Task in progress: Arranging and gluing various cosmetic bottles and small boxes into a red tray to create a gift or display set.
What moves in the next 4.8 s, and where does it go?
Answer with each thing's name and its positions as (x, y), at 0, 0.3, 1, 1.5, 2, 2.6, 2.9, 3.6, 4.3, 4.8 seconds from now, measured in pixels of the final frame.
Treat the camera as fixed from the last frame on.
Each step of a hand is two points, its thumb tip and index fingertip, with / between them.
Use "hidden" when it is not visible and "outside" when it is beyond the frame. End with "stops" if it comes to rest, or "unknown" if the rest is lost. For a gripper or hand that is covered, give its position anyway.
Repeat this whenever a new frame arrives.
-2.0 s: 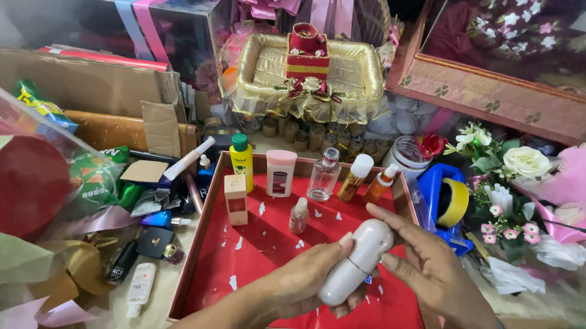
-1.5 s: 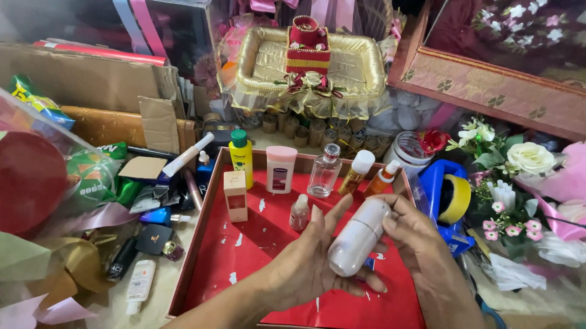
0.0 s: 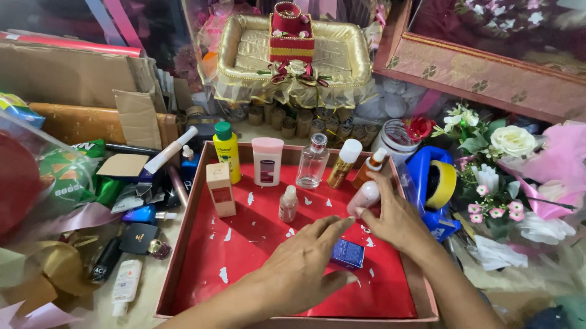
pale pink capsule-shaped bottle: (363, 199) (364, 198) (367, 195) (359, 206) (360, 211) (358, 211) (358, 212) (356, 207) (351, 203) (354, 201)
left hand: (353, 277)/(352, 216) (358, 234)/(355, 183) (376, 210)/(362, 194) (362, 203)/(357, 196) (365, 207)/(360, 201) (364, 208)/(360, 201) (365, 210)/(359, 200) (358, 199)/(352, 193) (350, 191)/(347, 192) (348, 186)/(350, 189)
right hand: (357, 212)/(367, 174) (364, 207)/(377, 168) (457, 213)/(455, 215) (444, 209)/(441, 216) (451, 230)/(449, 234) (445, 236)/(444, 236) (442, 235)/(443, 245) (440, 234)/(439, 249) (449, 246)/(442, 257) (381, 233)/(370, 232)

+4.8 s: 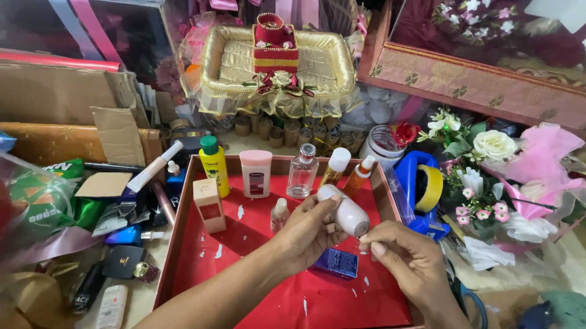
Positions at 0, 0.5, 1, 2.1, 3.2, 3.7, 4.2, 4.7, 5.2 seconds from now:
pale pink capsule-shaped bottle: (344, 210) (345, 212) (347, 213) (350, 216) (347, 217) (353, 215) (373, 230) (365, 247) (375, 261)
left hand: (338, 196)/(340, 199) (337, 195)/(340, 199) (341, 200)/(344, 208) (347, 201)/(346, 200) (345, 205)/(331, 194) (344, 209)/(330, 199) (372, 264)/(357, 208) (361, 261)/(355, 239) (235, 210)/(222, 168)
right hand: (373, 244)/(362, 243) (369, 241)/(360, 233) (373, 241)/(365, 235) (381, 247)/(378, 227) (399, 252)/(402, 209) (361, 237)/(370, 199) (388, 237)/(380, 224) (362, 253)/(363, 216) (386, 269)/(383, 242)

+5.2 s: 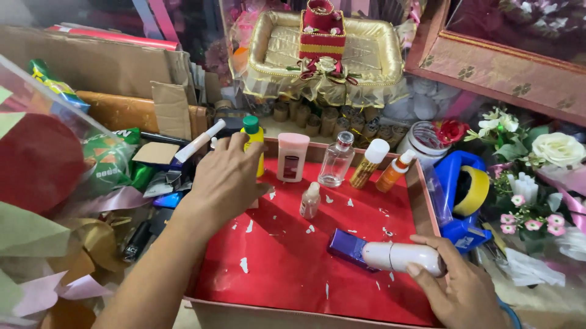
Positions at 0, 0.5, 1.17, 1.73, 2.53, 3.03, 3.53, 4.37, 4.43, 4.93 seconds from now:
pale pink capsule-shaped bottle: (403, 259) (384, 268) (433, 253) (372, 279) (367, 297) stops
dark blue carton: (350, 249) (350, 249) (350, 249) (355, 245) (368, 238) (372, 239) (369, 248) (367, 250) stops
small blue bottle with white cap: (214, 146) (214, 146) (214, 146) (214, 146) (214, 146) (214, 146) (209, 152) (197, 166) (217, 193) (290, 248)
left hand: (268, 190)/(261, 148) (246, 181)/(259, 160) (291, 190)/(285, 173) (322, 245)/(342, 230) (316, 292)/(309, 259) unknown
right hand: (415, 268)/(414, 240) (392, 277)/(392, 252) (451, 267)/(447, 245) (391, 291)/(383, 270) (375, 246)/(374, 225) (379, 243)/(383, 219) (377, 250)/(376, 229) (376, 253)/(375, 234) stops

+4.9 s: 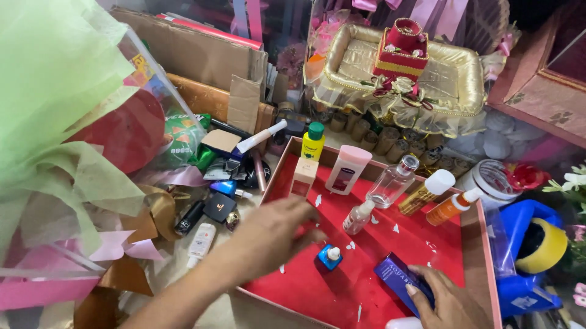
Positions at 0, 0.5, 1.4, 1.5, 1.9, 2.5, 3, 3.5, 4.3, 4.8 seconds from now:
pale pink capsule-shaped bottle: (404, 324) (404, 324) (404, 324) (404, 324) (404, 324) (404, 324) (404, 324) (418, 320) (420, 320) (463, 327)
dark blue carton: (403, 282) (404, 283) (400, 284) (400, 283) (403, 280) (406, 276) (388, 287) (391, 280) stops
tall peach carton: (303, 178) (303, 178) (303, 178) (303, 178) (303, 178) (303, 178) (303, 178) (303, 178) (305, 174) (384, 273)
small blue bottle with white cap: (225, 188) (251, 204) (304, 237) (304, 239) (298, 237) hidden hidden (304, 240) stops
left hand: (322, 235)/(314, 223) (234, 179)/(232, 182) (300, 237)/(304, 226) (304, 238)/(303, 232) (302, 252)/(303, 226) (334, 275)/(330, 242) (329, 272)/(341, 224) (298, 197)/(292, 183) (303, 178)/(292, 143) (359, 245)/(361, 241)
right hand: (412, 286)/(414, 263) (411, 284)/(413, 264) (410, 286)/(409, 268) (410, 286)/(408, 268) (412, 285)/(412, 260) (414, 281)/(415, 255) (396, 293)/(397, 259) (420, 302)/(420, 271) (423, 316)/(422, 280) outside/(461, 276)

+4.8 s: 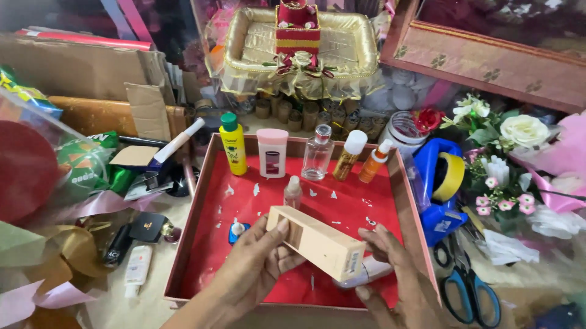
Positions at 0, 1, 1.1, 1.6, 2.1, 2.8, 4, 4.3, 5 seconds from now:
tall peach carton: (316, 242) (373, 271) (374, 270) (373, 269) (378, 260) (378, 260) (380, 262) (380, 261) (373, 256)
left hand: (286, 224)/(290, 219) (370, 295)/(368, 246) (367, 295)/(367, 249) (360, 289)/(376, 247) (368, 272)/(376, 239) (371, 274)/(375, 237) (366, 275)/(376, 236) (371, 274)/(377, 237) (367, 273)/(375, 233)
right hand: (361, 284)/(376, 224) (367, 283)/(383, 253) (366, 285)/(384, 250) (380, 305)/(378, 270) (471, 218)/(470, 205) (465, 208)/(459, 218) (450, 227)/(451, 243) (451, 230)/(455, 244) (416, 280)/(400, 279)

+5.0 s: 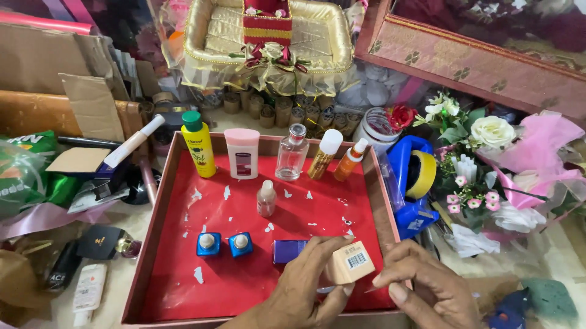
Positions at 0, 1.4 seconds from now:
tall peach carton: (349, 263) (345, 299)
left hand: (343, 282)/(351, 240) (360, 315)/(352, 267)
right hand: (392, 287)/(376, 286) (365, 276)/(357, 251)

